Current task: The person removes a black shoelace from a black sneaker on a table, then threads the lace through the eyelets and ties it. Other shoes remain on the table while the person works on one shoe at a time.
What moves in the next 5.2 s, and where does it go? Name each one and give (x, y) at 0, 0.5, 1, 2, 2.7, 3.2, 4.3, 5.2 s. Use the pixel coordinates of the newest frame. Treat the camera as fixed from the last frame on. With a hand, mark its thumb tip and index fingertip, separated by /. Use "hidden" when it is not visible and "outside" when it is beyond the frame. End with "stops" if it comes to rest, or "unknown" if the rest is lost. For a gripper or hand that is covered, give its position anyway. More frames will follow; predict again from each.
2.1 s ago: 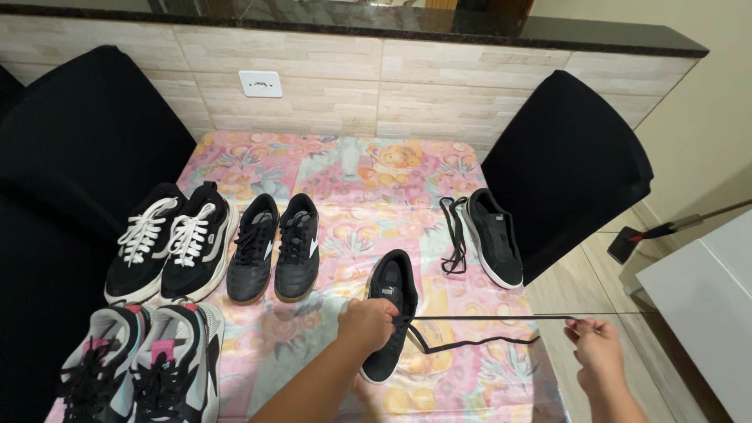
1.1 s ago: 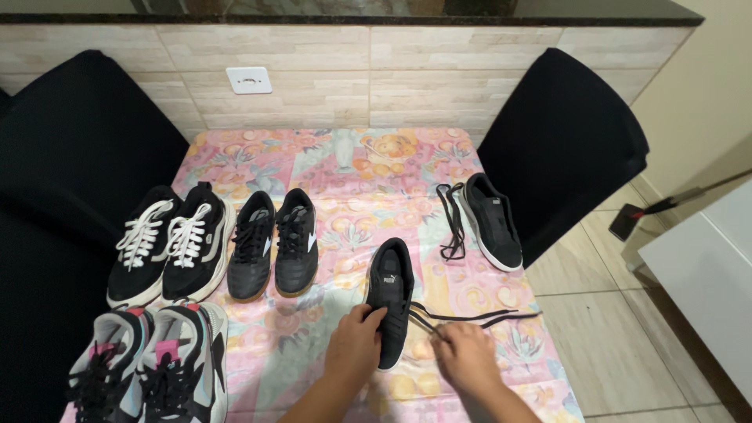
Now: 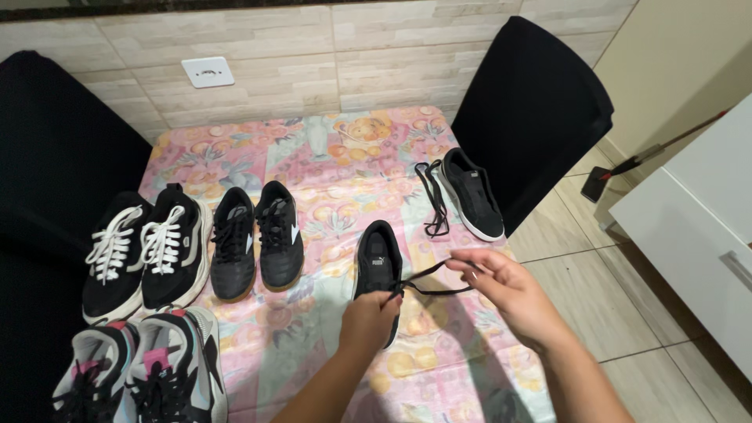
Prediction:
black shoelace: (421, 277) (413, 316) (406, 299) (399, 298) (393, 293) (392, 295) (400, 299) (401, 301)
left hand: (399, 299)/(396, 305) (384, 318)/(392, 300) (388, 282)/(393, 277) (376, 274)/(370, 262) (373, 268)/(368, 258) (374, 269)/(368, 259) (363, 290)/(363, 286) (384, 296)/(378, 303)
right hand: (473, 275)/(459, 258) (421, 266)/(405, 256) (408, 293)/(410, 295) (390, 290)/(390, 293) (386, 288)/(391, 289) (385, 287)/(388, 288) (380, 294)/(379, 264) (381, 285)/(375, 283)

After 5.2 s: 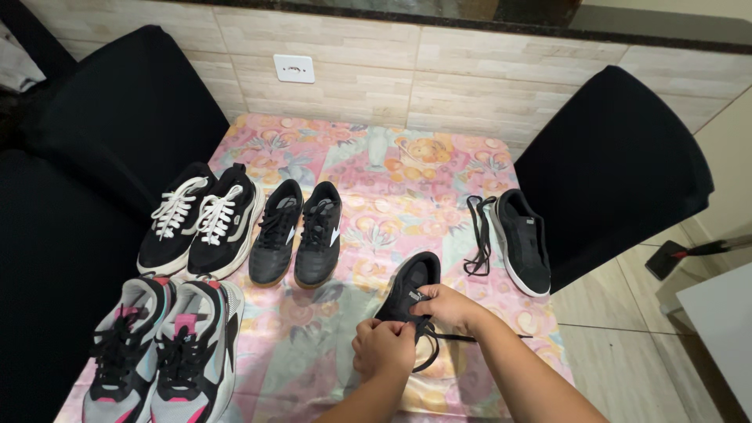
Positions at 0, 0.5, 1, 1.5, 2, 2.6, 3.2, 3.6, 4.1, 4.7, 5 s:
black sneaker with white sole: (403, 305) (402, 311) (407, 309) (411, 320) (416, 328) stops
black shoelace: (429, 336) (431, 342) (430, 345) (428, 346) (391, 313) (378, 311) (415, 332) (415, 328) (415, 327) (405, 334) (406, 336)
left hand: (412, 326)/(404, 331) (410, 327)/(406, 333) (410, 330)/(395, 317) (406, 329)/(400, 317) (339, 293)/(338, 291) (254, 225)/(250, 217) (405, 326)/(408, 322) (406, 326)/(408, 318) (396, 323)/(400, 318) (402, 321)/(398, 335) (400, 327)/(401, 339)
right hand: (412, 314)/(406, 310) (407, 313)/(408, 315) (411, 314)/(412, 321) (415, 322)/(413, 325) (423, 325)/(420, 317) (442, 321)/(446, 295) (424, 338)/(426, 328) (422, 334)/(426, 326) (423, 336)/(426, 326) (425, 334)/(427, 327) (430, 332)/(427, 327)

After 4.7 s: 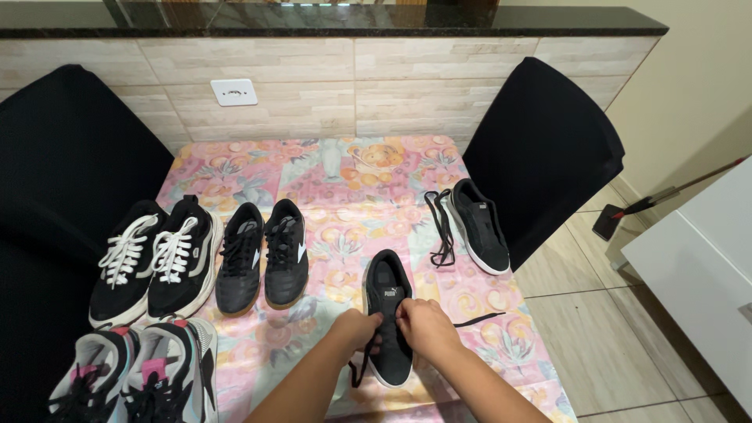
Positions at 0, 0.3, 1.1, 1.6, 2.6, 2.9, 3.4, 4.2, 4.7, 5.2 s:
black shoelace: (384, 328) (386, 330) (397, 323) (398, 322) (414, 320) (418, 316) (418, 301) (388, 317) (384, 321) (382, 320)
left hand: (380, 316)/(378, 330) (379, 323)/(382, 334) (386, 317)/(383, 320) (382, 324)/(380, 328) (374, 283)/(380, 272) (405, 253)/(425, 246) (410, 255)/(430, 238) (379, 314)/(369, 304) (375, 315)/(367, 312) (372, 314)/(364, 308)
right hand: (402, 324)/(403, 316) (407, 321)/(404, 316) (411, 322)/(408, 315) (407, 332)/(406, 327) (432, 297)/(430, 292) (407, 273)/(401, 264) (430, 255)/(428, 248) (391, 311)/(391, 312) (391, 314)/(391, 316) (384, 312)/(387, 315)

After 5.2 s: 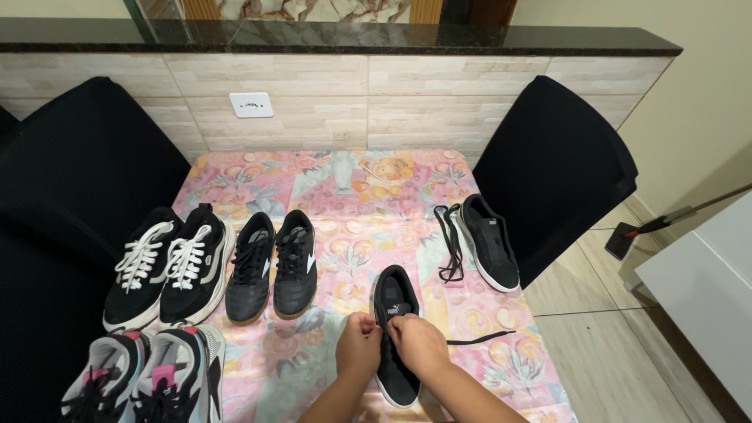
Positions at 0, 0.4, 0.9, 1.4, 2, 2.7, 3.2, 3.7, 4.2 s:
black shoelace: (387, 335) (378, 330) (365, 323) (386, 333) (372, 329) (382, 334) (381, 336) (386, 336) (390, 338)
left hand: (377, 329)/(369, 322) (328, 324)/(319, 316) (250, 313)/(243, 305) (367, 329)/(366, 321) (322, 328)/(333, 320) (373, 327)/(370, 338) (375, 332)/(371, 330) (383, 326)/(368, 336) (376, 334)/(370, 335)
right hand: (390, 327)/(392, 330) (392, 333)/(397, 329) (409, 346)/(400, 320) (401, 343)/(402, 325) (403, 342)/(407, 328) (383, 326)/(386, 330) (387, 333)/(388, 332) (394, 332)/(387, 327) (398, 320)/(387, 310)

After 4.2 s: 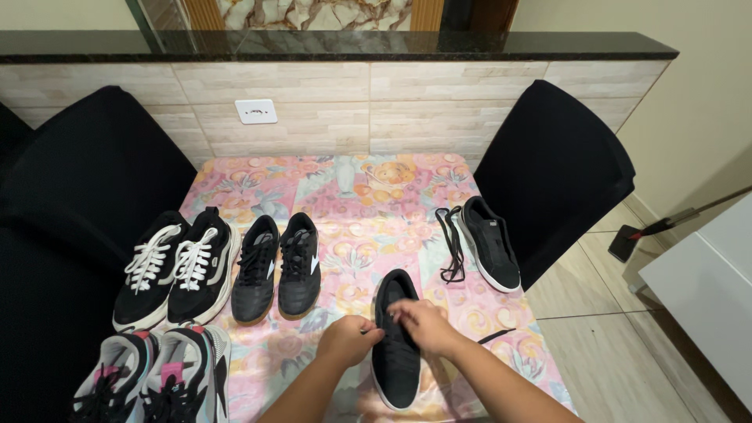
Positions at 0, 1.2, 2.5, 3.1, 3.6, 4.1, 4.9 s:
black shoelace: (392, 338) (392, 338) (420, 329) (424, 334) (422, 332) (435, 336) (446, 340)
left hand: (379, 334)/(373, 335) (363, 321)/(368, 325) (308, 268)/(313, 247) (410, 317)/(408, 317) (414, 317)/(413, 319) (402, 320)/(402, 317) (394, 315)/(400, 314)
right hand: (401, 321)/(390, 311) (409, 311)/(404, 306) (531, 301)/(525, 300) (437, 337)/(439, 326) (422, 331)/(417, 328) (454, 331)/(452, 328) (526, 335)/(527, 329)

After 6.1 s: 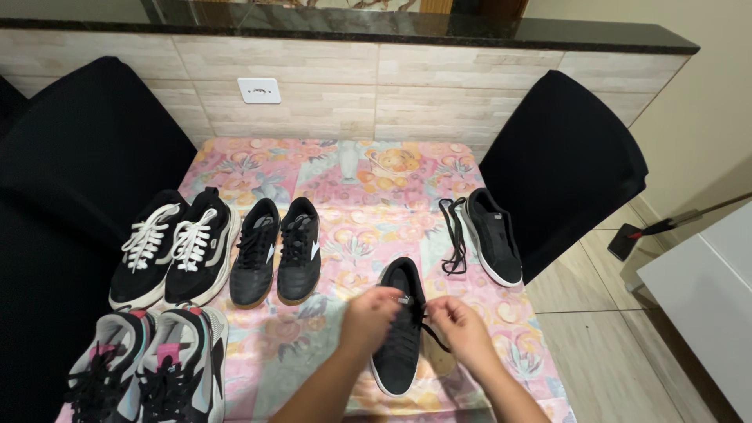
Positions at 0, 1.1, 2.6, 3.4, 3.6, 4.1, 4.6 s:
black shoelace: (423, 323) (388, 325) (385, 323) (399, 310) (400, 311) (398, 314) (391, 325)
left hand: (392, 301)/(398, 294) (380, 312)/(374, 307) (360, 308)/(357, 298) (357, 305)/(356, 306) (382, 305)/(375, 301) (364, 302)/(371, 304) (389, 326)/(373, 309)
right hand: (433, 308)/(426, 307) (392, 313)/(396, 316) (392, 314)/(394, 316) (442, 312)/(438, 298) (428, 310)/(425, 309) (440, 315)/(427, 306) (398, 308)/(397, 299)

